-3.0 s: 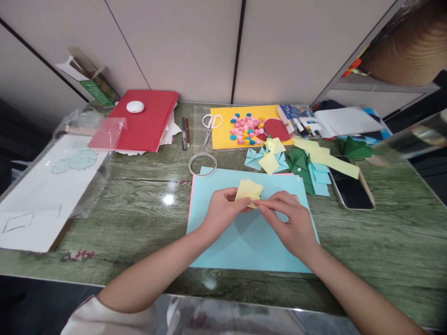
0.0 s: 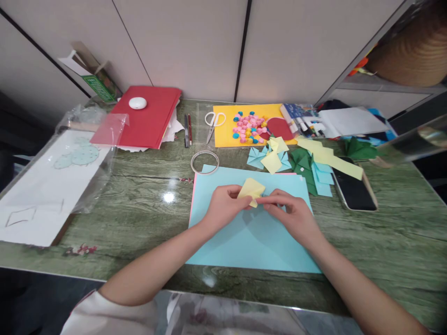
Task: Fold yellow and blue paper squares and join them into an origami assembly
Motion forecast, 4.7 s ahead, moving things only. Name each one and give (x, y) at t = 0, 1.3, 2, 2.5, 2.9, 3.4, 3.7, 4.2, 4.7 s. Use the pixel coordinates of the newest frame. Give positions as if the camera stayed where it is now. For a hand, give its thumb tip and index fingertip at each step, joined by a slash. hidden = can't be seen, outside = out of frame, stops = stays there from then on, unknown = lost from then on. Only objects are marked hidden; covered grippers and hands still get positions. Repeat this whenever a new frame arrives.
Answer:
folded yellow paper square: (250, 192) (253, 193) (251, 196) (248, 190) (249, 189) (250, 189) (244, 183) (253, 191) (254, 194)
left hand: (252, 199)/(256, 198) (256, 199)/(256, 196) (251, 198)/(257, 192) (251, 195)/(251, 188) (250, 195)/(249, 186) (253, 194)/(251, 188) (249, 189)/(247, 182) (260, 200)/(256, 195) (261, 203)/(259, 196)
right hand: (265, 204)/(255, 201) (266, 202)/(258, 196) (266, 204)/(258, 195) (269, 203)/(256, 196) (273, 203)/(258, 195) (281, 204)/(258, 197) (275, 203)/(256, 198) (265, 207)/(263, 207) (265, 207)/(267, 214)

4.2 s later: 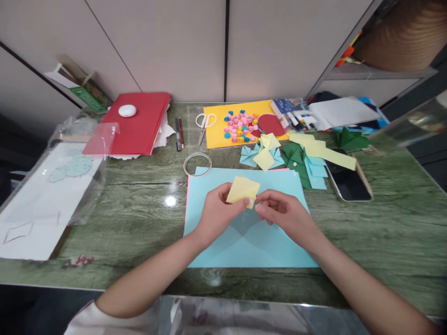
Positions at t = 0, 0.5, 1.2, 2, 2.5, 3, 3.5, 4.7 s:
folded yellow paper square: (242, 191) (244, 194) (247, 196) (248, 192) (248, 194) (249, 195) (247, 199) (249, 204)
left hand: (249, 200)/(246, 194) (251, 203)/(249, 196) (253, 206)/(251, 199) (258, 209)/(253, 194) (258, 211)/(255, 195) (253, 203)/(247, 197) (252, 202)/(247, 197) (255, 205)/(249, 198)
right hand: (255, 206)/(254, 206) (255, 206)/(258, 213) (254, 206)/(261, 216) (257, 203)/(263, 214) (258, 204)/(267, 214) (255, 204)/(258, 212) (253, 210)/(257, 216) (250, 219)/(261, 223)

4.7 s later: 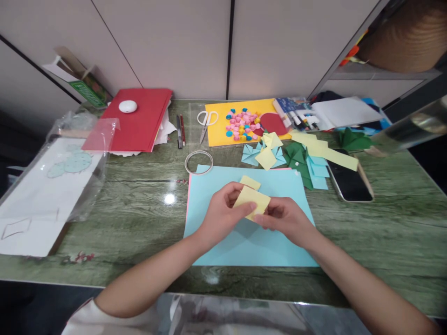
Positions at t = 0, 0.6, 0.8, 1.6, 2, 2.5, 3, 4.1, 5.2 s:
left hand: (258, 204)/(252, 197) (253, 198)/(247, 188) (252, 198)/(246, 188) (254, 207)/(251, 190) stops
right hand: (253, 218)/(263, 222) (263, 200)/(263, 205) (266, 202)/(265, 199) (263, 210)/(260, 206) stops

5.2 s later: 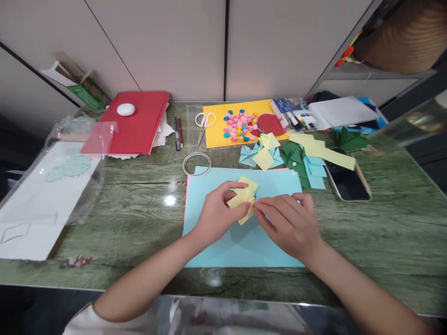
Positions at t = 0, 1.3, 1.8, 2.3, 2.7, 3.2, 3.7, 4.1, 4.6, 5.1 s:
folded yellow paper square: (242, 204) (242, 202) (242, 202) (243, 200) (243, 201) (245, 202) (251, 201) (256, 206) (294, 157) (280, 165)
yellow and blue origami assembly: (250, 185) (250, 185) (250, 185) (250, 185) (250, 185) (250, 185) (250, 185) (250, 185) (252, 190) (251, 203)
left hand: (248, 205)/(248, 189) (246, 204)/(247, 188) (246, 205)/(247, 189) (248, 205)/(248, 190) (248, 207)/(248, 191) (247, 203)/(249, 188) (250, 209)/(256, 187) (258, 213)/(257, 193) (246, 202)/(250, 187) (248, 205)/(251, 202)
right hand: (258, 209)/(258, 208) (262, 205)/(263, 207) (260, 207)/(262, 212) (258, 206)/(261, 211) (259, 208)/(262, 213) (280, 185)/(284, 190) (289, 176)/(283, 173) (264, 209)/(271, 216) (304, 162)/(304, 172) (290, 168)/(291, 181)

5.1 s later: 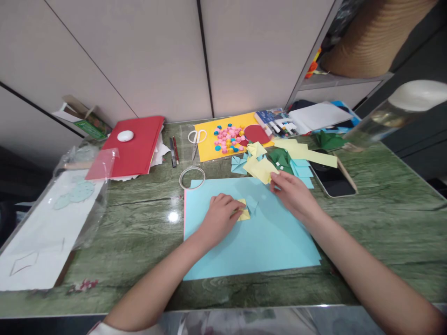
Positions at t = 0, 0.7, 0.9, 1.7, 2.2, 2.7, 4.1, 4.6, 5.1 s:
folded yellow paper square: (264, 171) (260, 177) (259, 177) (257, 179) (256, 180) (256, 181) (271, 172) (252, 191) (252, 189)
yellow and blue origami assembly: (244, 209) (251, 213) (251, 216) (244, 218) (240, 220) (236, 221) (243, 223) (256, 231) (255, 230)
left hand: (241, 212)/(245, 209) (247, 222)/(255, 214) (247, 222)/(252, 219) (240, 225)/(244, 220) (243, 230)/(243, 223) (236, 234)/(236, 230) (244, 215)/(249, 212) (256, 226)/(262, 226) (262, 237)/(267, 229)
right hand: (272, 173)/(276, 185) (269, 178)/(268, 186) (268, 178)/(267, 186) (265, 180)/(265, 188) (265, 182)/(264, 188) (264, 182)/(263, 187) (276, 179)/(277, 185) (256, 199)/(261, 202) (257, 196)/(261, 200)

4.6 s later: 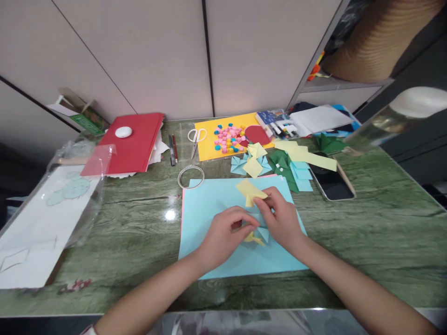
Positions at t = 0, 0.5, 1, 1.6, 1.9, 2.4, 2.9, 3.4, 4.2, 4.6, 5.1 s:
folded yellow paper square: (251, 193) (252, 190) (249, 192) (246, 193) (245, 194) (254, 187) (257, 198) (258, 198) (256, 200) (257, 207) (256, 206)
yellow and blue origami assembly: (255, 234) (253, 233) (254, 236) (252, 240) (252, 242) (250, 229) (232, 213) (234, 214) (232, 213) (236, 217) (236, 218)
left hand: (255, 228)/(260, 228) (261, 239)/(266, 231) (260, 237)/(269, 230) (260, 242)/(264, 238) (259, 239)/(264, 242) (262, 231)/(259, 232) (240, 213)/(234, 201) (243, 214)/(240, 203) (241, 213)/(240, 203) (244, 219)/(242, 207) (246, 219)/(244, 209)
right hand: (256, 201)/(260, 204) (257, 198)/(261, 202) (254, 199)/(260, 204) (252, 201)/(257, 205) (249, 202)/(255, 206) (259, 194)/(263, 199) (260, 202)/(268, 208) (259, 207)/(268, 211) (256, 210)/(249, 206) (256, 213)/(256, 213) (255, 212)/(254, 214)

